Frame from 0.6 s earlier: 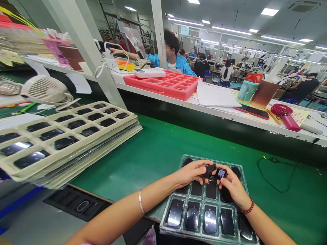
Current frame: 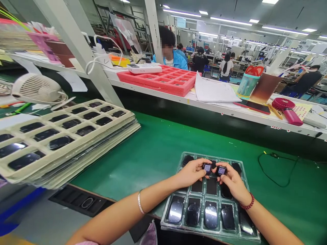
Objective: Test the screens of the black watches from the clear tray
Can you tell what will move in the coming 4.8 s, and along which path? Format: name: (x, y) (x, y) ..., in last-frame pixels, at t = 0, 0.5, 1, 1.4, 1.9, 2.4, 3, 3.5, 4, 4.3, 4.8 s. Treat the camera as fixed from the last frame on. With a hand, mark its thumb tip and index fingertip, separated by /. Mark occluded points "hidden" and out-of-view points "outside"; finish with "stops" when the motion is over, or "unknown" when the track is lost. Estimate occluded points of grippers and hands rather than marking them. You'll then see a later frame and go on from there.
left hand: (207, 173)/(212, 164) (209, 171)/(212, 169) (209, 174)/(212, 171) (209, 173)/(211, 171) (211, 172)/(212, 169) (212, 172)/(213, 168) (208, 171)/(213, 165) (209, 176)/(211, 165) (207, 177)/(211, 164) (205, 176)/(211, 164) (207, 177)/(211, 162)
right hand: (220, 175)/(217, 165) (219, 172)/(215, 170) (218, 173)/(214, 171) (218, 172)/(214, 171) (218, 172)/(215, 169) (218, 172)/(215, 167) stops

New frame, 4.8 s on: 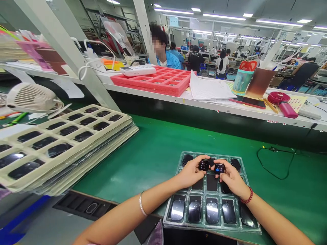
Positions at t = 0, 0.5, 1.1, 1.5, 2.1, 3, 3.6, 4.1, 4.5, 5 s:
left hand: (206, 174)/(210, 160) (207, 163)/(210, 161) (208, 171)/(211, 161) (206, 173)/(211, 160) (205, 172)/(211, 167) (205, 173)/(210, 163) stops
right hand: (220, 176)/(214, 163) (220, 168)/(214, 167) (218, 171)/(214, 164) (218, 175)/(214, 162) (217, 172)/(213, 167) (218, 172)/(214, 164) (218, 173)/(213, 164) (218, 176)/(214, 164) stops

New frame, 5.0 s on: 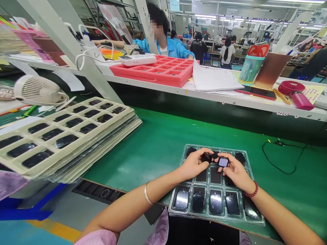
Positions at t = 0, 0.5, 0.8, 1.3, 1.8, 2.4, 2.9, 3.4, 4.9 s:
black smartwatch: (223, 162) (223, 163) (224, 163) (223, 164) (224, 166) (225, 169) (225, 163) stops
left hand: (209, 165)/(213, 155) (210, 166)/(214, 155) (211, 166)/(214, 154) (211, 165)/(214, 155) (213, 164)/(213, 160) (211, 158)/(214, 156) (210, 163)/(215, 154) stops
right hand: (223, 171)/(218, 156) (223, 169)/(218, 156) (222, 167)/(218, 157) (222, 167)/(218, 157) (223, 166)/(217, 161) (222, 167)/(218, 166) (222, 169)/(219, 160) (222, 170)/(219, 159) (222, 168)/(219, 157)

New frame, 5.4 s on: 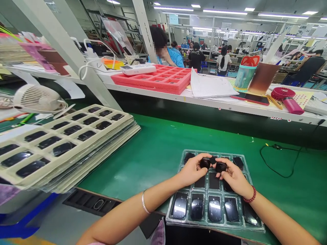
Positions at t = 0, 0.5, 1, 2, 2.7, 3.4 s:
black smartwatch: (205, 163) (206, 160) (203, 154) (208, 164) stops
black smartwatch: (221, 167) (222, 163) (228, 158) (224, 168) stops
left hand: (209, 171)/(212, 158) (210, 172)/(211, 153) (198, 148)/(210, 159) (210, 170)/(214, 159) stops
right hand: (221, 174)/(216, 161) (220, 173)/(220, 154) (233, 155)/(221, 161) (218, 173)/(217, 164) (219, 172)/(217, 164) (220, 170)/(217, 164)

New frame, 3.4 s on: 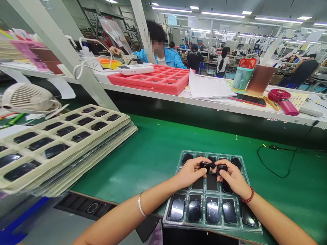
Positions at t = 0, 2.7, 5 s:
black smartwatch: (205, 167) (205, 165) (190, 165)
black smartwatch: (222, 169) outside hidden
left hand: (209, 171)/(212, 164) (210, 167)/(211, 160) (180, 188)/(196, 157)
right hand: (218, 171)/(215, 165) outside/(230, 217) unknown

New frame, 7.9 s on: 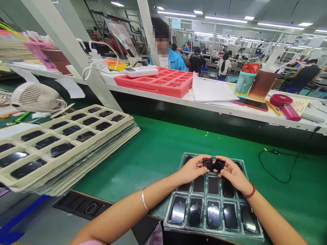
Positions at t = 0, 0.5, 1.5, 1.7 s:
black smartwatch: (208, 164) (201, 172) (199, 178) (199, 179)
black smartwatch: (219, 165) (217, 174) (215, 192) hidden
left hand: (210, 170)/(212, 159) (207, 173)/(208, 175) (220, 191)/(218, 182) (234, 198)/(232, 184)
right hand: (220, 169)/(216, 159) (217, 177)/(214, 176) (240, 185)/(244, 184) (239, 175)/(244, 175)

